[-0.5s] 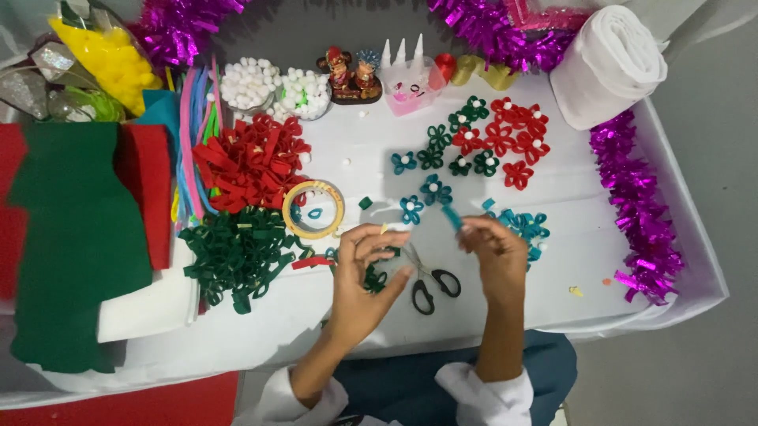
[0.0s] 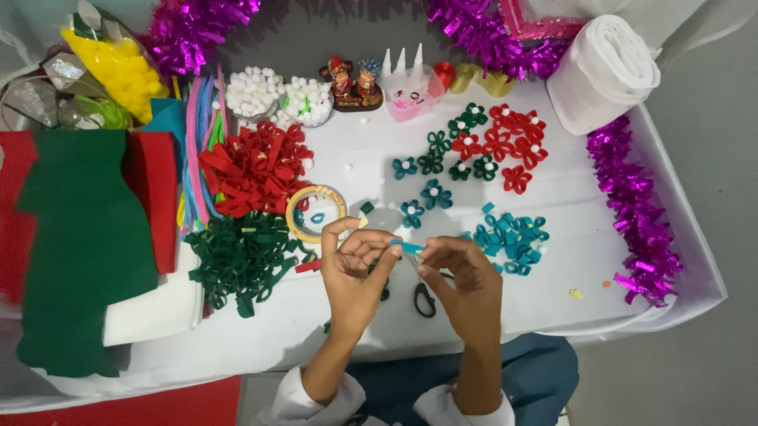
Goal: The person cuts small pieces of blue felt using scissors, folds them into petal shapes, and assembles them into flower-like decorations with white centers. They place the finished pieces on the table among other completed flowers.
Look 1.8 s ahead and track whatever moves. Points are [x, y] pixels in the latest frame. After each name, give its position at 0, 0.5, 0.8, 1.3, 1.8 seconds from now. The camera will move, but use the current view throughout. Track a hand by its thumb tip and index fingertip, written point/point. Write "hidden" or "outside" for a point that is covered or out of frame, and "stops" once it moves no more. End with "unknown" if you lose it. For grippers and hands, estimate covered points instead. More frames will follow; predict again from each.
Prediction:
small blue felt strip: [410, 248] [405, 253] [393, 246] stops
left hand: [396, 249]/[359, 221] [396, 250]/[360, 226] [381, 245]/[347, 230] [381, 243]/[353, 227] [386, 248]/[356, 232]
right hand: [418, 267]/[428, 242] [413, 259]/[416, 259] [416, 265]/[417, 261] [413, 282]/[432, 281] [410, 263]/[412, 254]

